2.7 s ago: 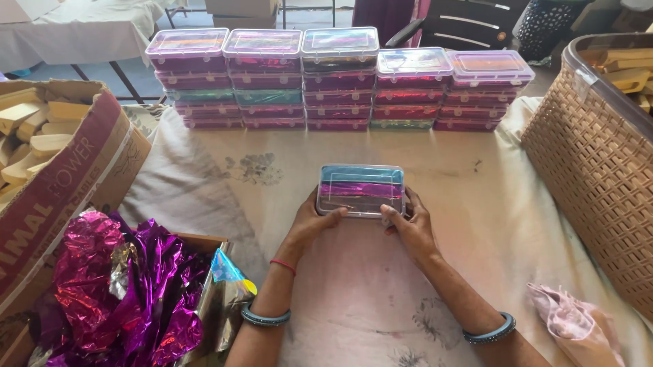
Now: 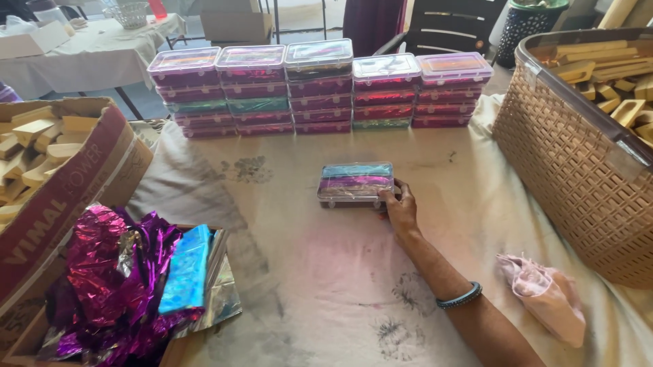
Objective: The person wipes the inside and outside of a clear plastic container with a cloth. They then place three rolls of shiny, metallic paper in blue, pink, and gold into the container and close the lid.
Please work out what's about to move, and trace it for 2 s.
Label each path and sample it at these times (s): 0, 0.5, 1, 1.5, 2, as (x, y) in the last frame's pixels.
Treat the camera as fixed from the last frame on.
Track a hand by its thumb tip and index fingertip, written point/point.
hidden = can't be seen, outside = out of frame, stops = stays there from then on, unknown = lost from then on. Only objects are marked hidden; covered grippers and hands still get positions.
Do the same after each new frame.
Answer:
clear plastic container of metallic paper rolls: (356, 185) (355, 185) (356, 184) (361, 188) (349, 203)
right hand: (382, 190)/(390, 179) (381, 191)/(389, 181) (382, 191)/(390, 181) (395, 193)/(393, 184) (380, 201)/(378, 194)

